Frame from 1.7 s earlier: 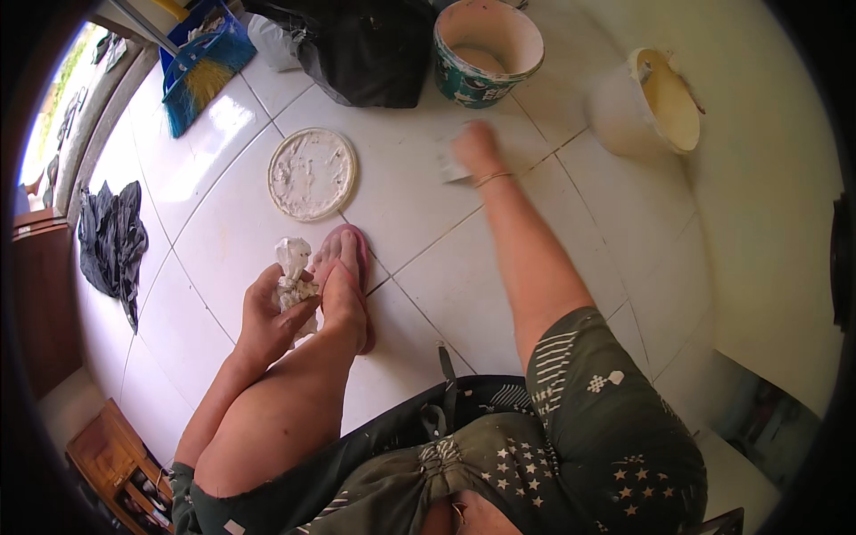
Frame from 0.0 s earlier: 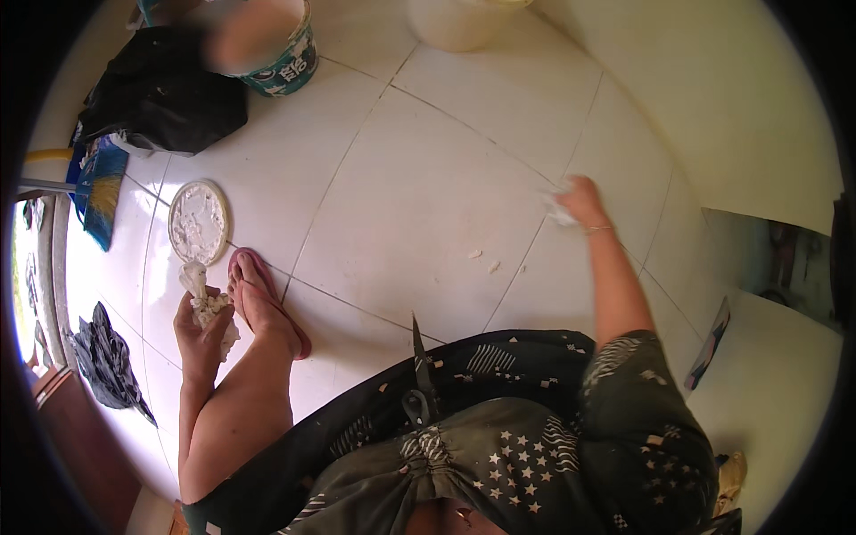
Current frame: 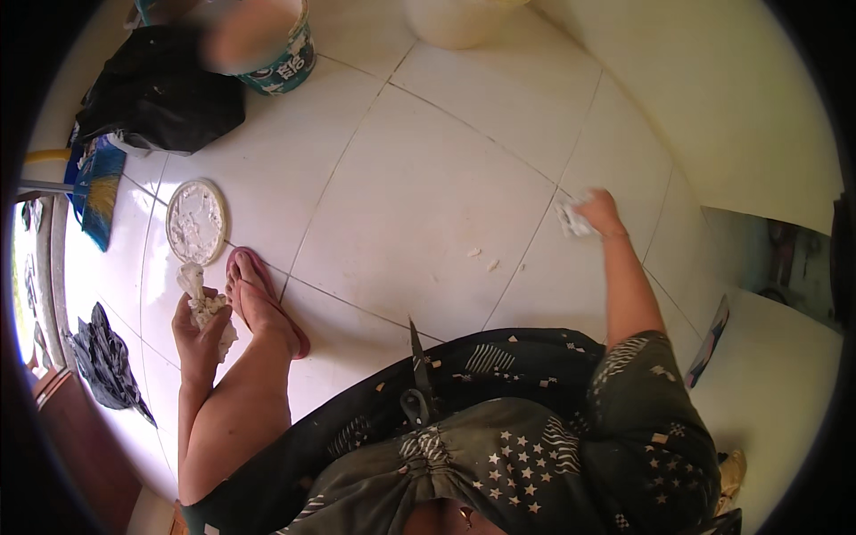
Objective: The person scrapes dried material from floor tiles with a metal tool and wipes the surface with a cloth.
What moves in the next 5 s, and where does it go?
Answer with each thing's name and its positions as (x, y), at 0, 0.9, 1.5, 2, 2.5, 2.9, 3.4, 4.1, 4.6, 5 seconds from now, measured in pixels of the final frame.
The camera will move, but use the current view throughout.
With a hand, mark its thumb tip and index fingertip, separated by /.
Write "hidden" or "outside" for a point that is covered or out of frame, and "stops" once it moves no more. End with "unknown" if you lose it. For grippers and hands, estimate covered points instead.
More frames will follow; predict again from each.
flat metal scraper: (574, 218) (448, 229) (465, 211) (364, 290) (345, 278) (338, 276) (335, 229) (349, 168) (271, 154) (230, 196)
crumpled white cloth: (205, 305) (208, 294) (201, 305) (205, 295) (205, 301) (207, 292) (206, 289) (212, 275) (221, 273) (209, 296)
left hand: (232, 302)/(222, 290) (231, 299)/(221, 285) (227, 304)/(216, 289) (225, 303)/(215, 289) (225, 305)/(216, 291) (228, 300)/(219, 283) (228, 297)/(220, 282) (225, 271)/(223, 260) (221, 250)/(226, 243) (213, 277)/(215, 271)
right hand: (569, 215)/(573, 206) (458, 229)/(462, 216) (463, 212)/(465, 203) (380, 275)/(380, 271) (360, 267)/(360, 264) (357, 259)/(353, 252) (359, 211)/(357, 208) (353, 162)/(351, 158) (281, 170)/(271, 158) (245, 212)/(231, 205)

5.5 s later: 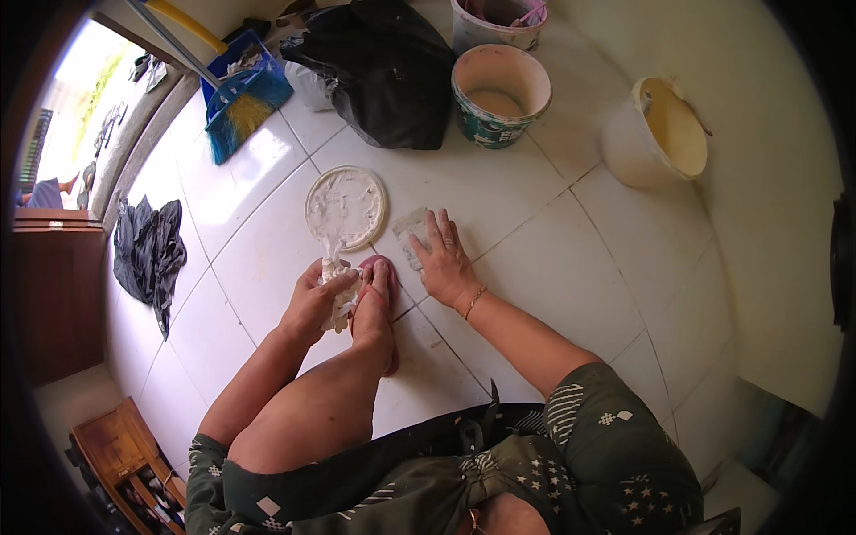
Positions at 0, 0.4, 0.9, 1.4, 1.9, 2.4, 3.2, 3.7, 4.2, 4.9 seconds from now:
crumpled white cloth: (338, 285) (421, 280) (635, 249) (638, 235) (540, 240) (567, 227) (607, 245) (567, 262) (575, 254) (516, 194)
green paint bucket with pink inside: (500, 95) (500, 95) (500, 95) (500, 95) (500, 95) (500, 95) (500, 95) (502, 93) (502, 82) (281, 166)
left hand: (353, 271)/(350, 267) (374, 227)/(432, 258) (383, 275)/(399, 295) (375, 294)/(383, 301) (354, 310)/(355, 315) (365, 304)/(365, 306) (434, 87)/(419, 98) (459, 94)/(465, 103) (444, 83)/(451, 92) (204, 233)/(227, 211)
right hand: (427, 259)/(417, 233) (423, 285)/(432, 246) (621, 251)/(630, 244) (634, 246)/(640, 241) (539, 241)/(540, 239) (561, 234)/(562, 225) (609, 252)/(615, 242) (571, 276)/(578, 254) (578, 250)/(580, 237) (519, 199)/(518, 188)

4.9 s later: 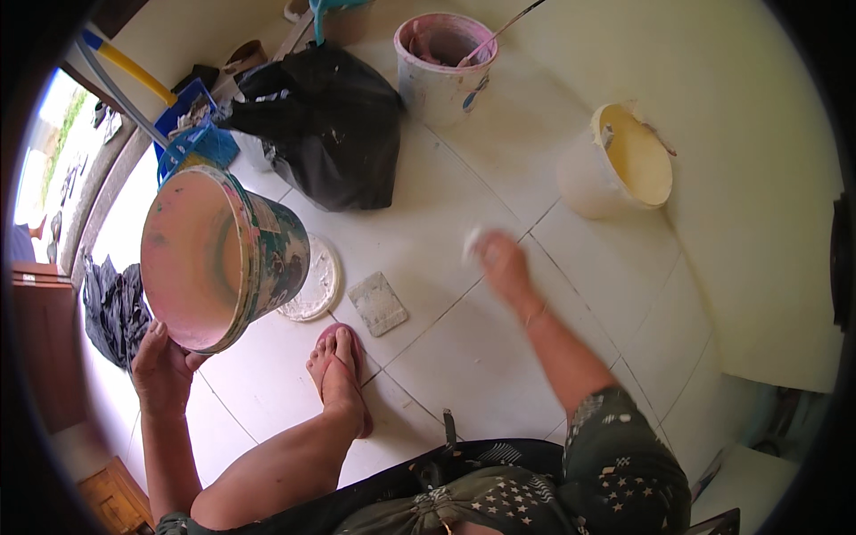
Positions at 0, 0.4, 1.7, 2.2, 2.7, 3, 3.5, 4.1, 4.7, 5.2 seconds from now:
flat metal scraper: (379, 304) (379, 304) (379, 304) (379, 304) (379, 304) (379, 304) (379, 304) (394, 283) (531, 247) (514, 218)
crumpled white cloth: (473, 245) (437, 236) (515, 216) (581, 260) (501, 355) (538, 347) (553, 347) stops
green paint bucket with pink inside: (221, 258) (234, 269) (263, 250) (376, 161) (440, 148) stops
left hand: (158, 329)/(178, 300) (155, 340)/(174, 307) (180, 319)/(206, 290) (256, 212)/(292, 199) (384, 161)/(393, 165) (391, 154)/(397, 160) (381, 232)/(379, 229) (384, 226)/(384, 218) (407, 298)/(421, 242) (391, 292)/(412, 242)
right hand: (478, 248)/(476, 237) (448, 259)/(437, 244) (480, 198)/(484, 187) (577, 276)/(579, 267) (502, 364)/(496, 350) (538, 358)/(556, 335) (385, 337)/(413, 311) (410, 312)/(423, 303) (547, 246)/(558, 238) (511, 233)/(514, 219)

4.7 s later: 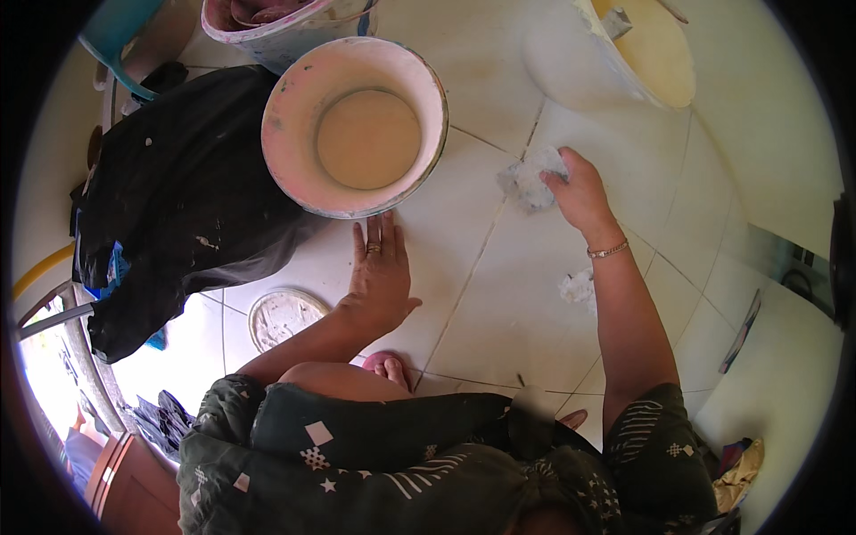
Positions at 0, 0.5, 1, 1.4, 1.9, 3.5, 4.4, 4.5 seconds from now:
flat metal scraper: (531, 181) (500, 159) (396, 219) (365, 273) (357, 224) (503, 268) (580, 150) (527, 171)
left hand: (413, 297)/(396, 230) (394, 299)/(386, 235) (329, 288)/(327, 273) (306, 294)/(301, 275) (295, 294)/(294, 276) outside (393, 344)/(373, 257) (393, 344)/(374, 257)
right hand: (549, 169)/(558, 150) (500, 174)/(497, 153) (424, 212)/(420, 203) (392, 252)/(387, 241) (370, 237)/(366, 217) (532, 248)/(526, 227) (534, 170)/(537, 155) (525, 179)/(523, 167)

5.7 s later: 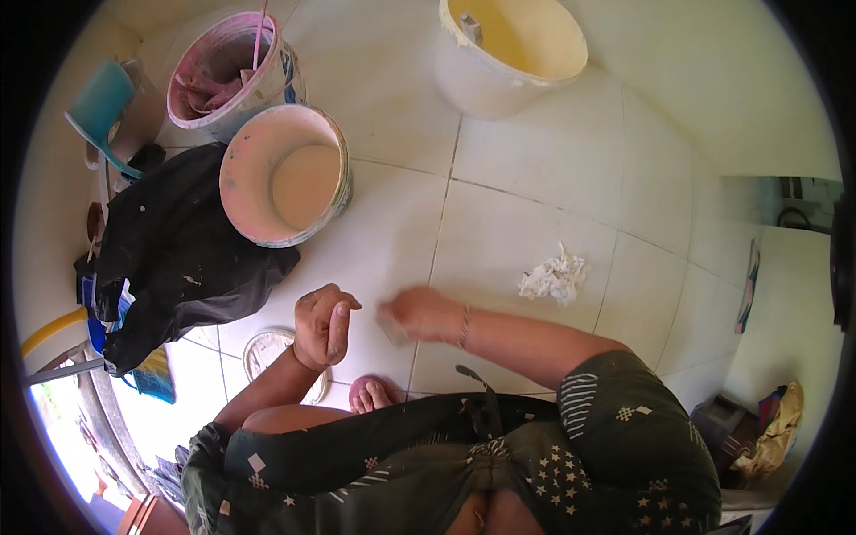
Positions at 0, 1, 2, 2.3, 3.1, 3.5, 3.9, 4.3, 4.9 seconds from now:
flat metal scraper: (392, 325) (575, 201) (550, 234) (550, 201) (462, 203) (481, 211) (510, 131) (445, 241) (458, 189)
cream bucket of yellow paint: (508, 53) (508, 53) (418, 66) (374, 71) (366, 76) stops
left hand: (351, 303)/(357, 311) (485, 55)/(450, 72) (341, 65)/(349, 65) (292, 70)/(298, 71) (281, 82)/(260, 83) (404, 322)/(401, 279) (373, 359)/(373, 276) stops
right hand: (393, 301)/(394, 292) (583, 201)/(582, 188) (566, 235)/(563, 221) (562, 200)/(561, 187) (471, 209)/(461, 193) (473, 243)/(470, 233) (523, 136)/(518, 119) (462, 205)/(449, 199) (475, 156)/(468, 152)

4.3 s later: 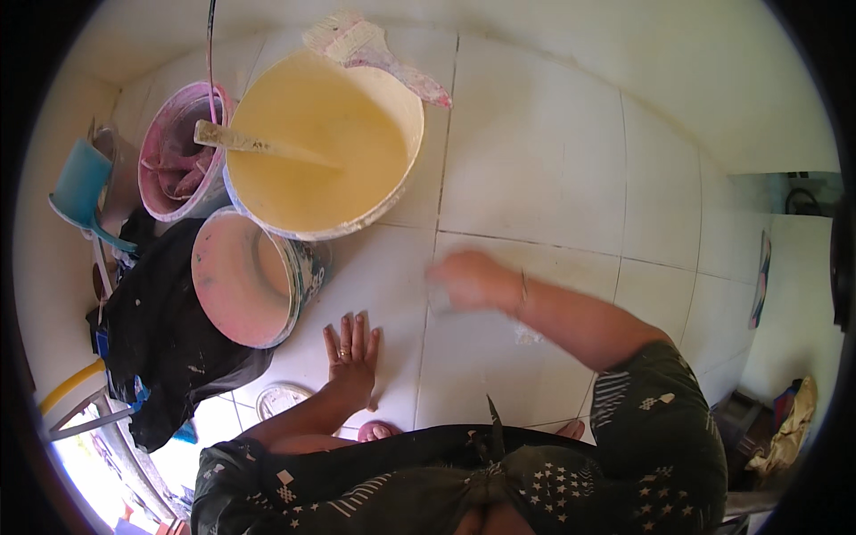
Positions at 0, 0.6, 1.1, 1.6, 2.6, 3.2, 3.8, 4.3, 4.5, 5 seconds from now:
flat metal scraper: (440, 292) (450, 238) (446, 293) (461, 217) (627, 250) (619, 258) (532, 338) (561, 266) (450, 400) (444, 298)
crumpled white cloth: (530, 332) (530, 332) (530, 332) (530, 332) (530, 332) (521, 331) (314, 429) (322, 422) (319, 425) (311, 430)
right hand: (456, 254)/(443, 247) (466, 201)/(459, 195) (464, 300)/(455, 299) (469, 229)/(468, 218) (629, 248)/(633, 233) (614, 267)/(615, 256) (530, 358)/(526, 352) (554, 284)/(549, 272) (468, 374)/(468, 365) (446, 332)/(443, 325)

